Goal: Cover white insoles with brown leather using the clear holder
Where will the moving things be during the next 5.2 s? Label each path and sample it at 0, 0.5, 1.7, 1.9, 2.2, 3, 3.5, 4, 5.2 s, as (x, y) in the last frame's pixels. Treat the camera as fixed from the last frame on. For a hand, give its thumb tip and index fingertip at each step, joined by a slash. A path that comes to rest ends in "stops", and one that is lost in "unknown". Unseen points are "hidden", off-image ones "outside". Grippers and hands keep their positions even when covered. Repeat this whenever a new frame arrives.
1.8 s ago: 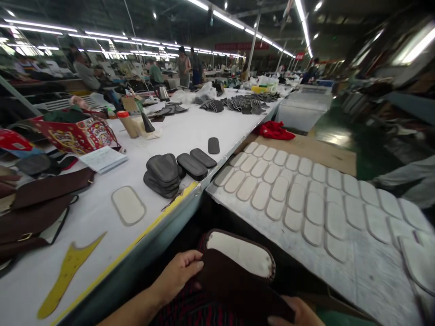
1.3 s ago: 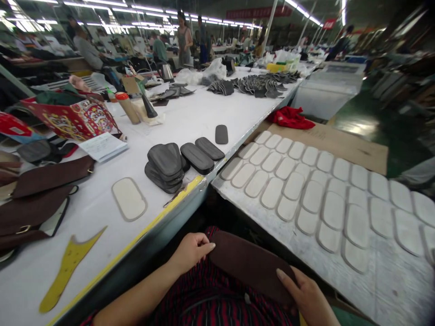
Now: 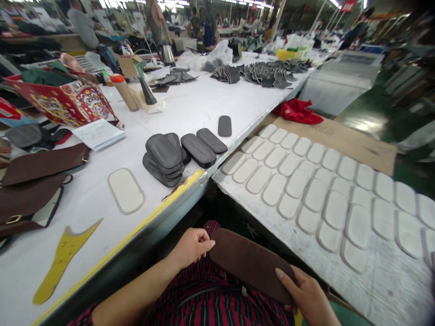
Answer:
left hand: (215, 241)/(209, 248) (216, 239)/(209, 248) (232, 258)/(244, 258) (259, 294)/(272, 285) (265, 292)/(274, 284) (274, 295)/(276, 290) (275, 290)/(276, 286) (272, 291)/(284, 288) (267, 307)/(280, 293)
right hand: (276, 268)/(274, 272) (276, 267)/(274, 276) (279, 265)/(276, 271) (278, 271)/(281, 277) (314, 276)/(313, 290) (297, 280)/(297, 288) (290, 270)/(294, 276) (286, 267)/(294, 276) (292, 258)/(284, 264)

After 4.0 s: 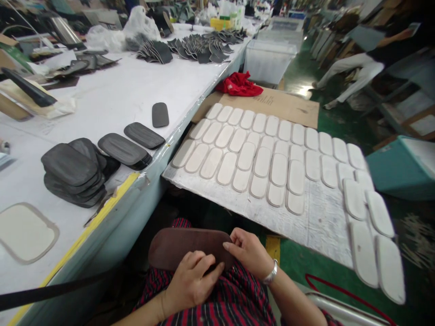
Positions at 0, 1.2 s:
left hand: (213, 273)/(224, 265) (206, 292)/(215, 274)
right hand: (226, 244)/(234, 248) (229, 234)/(227, 240)

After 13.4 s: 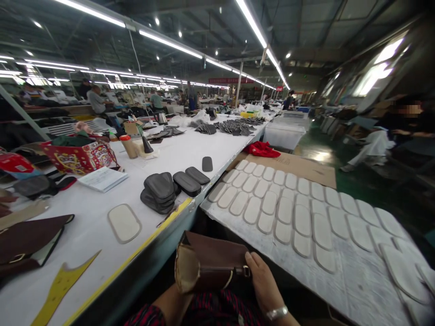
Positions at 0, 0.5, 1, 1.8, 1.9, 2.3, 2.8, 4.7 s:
brown leather bag body with buckle: (213, 264) (222, 271) (228, 280) (223, 280) (226, 277) (234, 259) (230, 276) (232, 279)
clear oval holder with metal hinge: hidden (222, 257) (222, 257) (223, 260) (228, 259) (232, 265) stops

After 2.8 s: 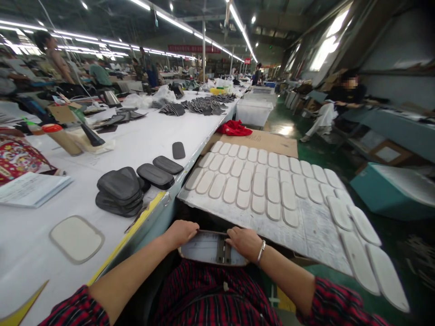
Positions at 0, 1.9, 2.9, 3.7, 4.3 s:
left hand: (199, 231)/(198, 233) (192, 233)/(194, 236) (185, 238)/(180, 249) (182, 233)/(184, 248) (179, 241)/(181, 245)

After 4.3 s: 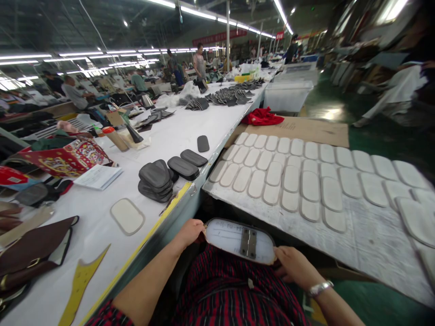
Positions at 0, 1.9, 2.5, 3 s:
brown leather bag body with buckle: (239, 259) (233, 250) (234, 252) (238, 257)
left hand: (203, 229)/(205, 233) (261, 262)/(266, 260) (261, 264)/(269, 266) (206, 228)/(207, 232)

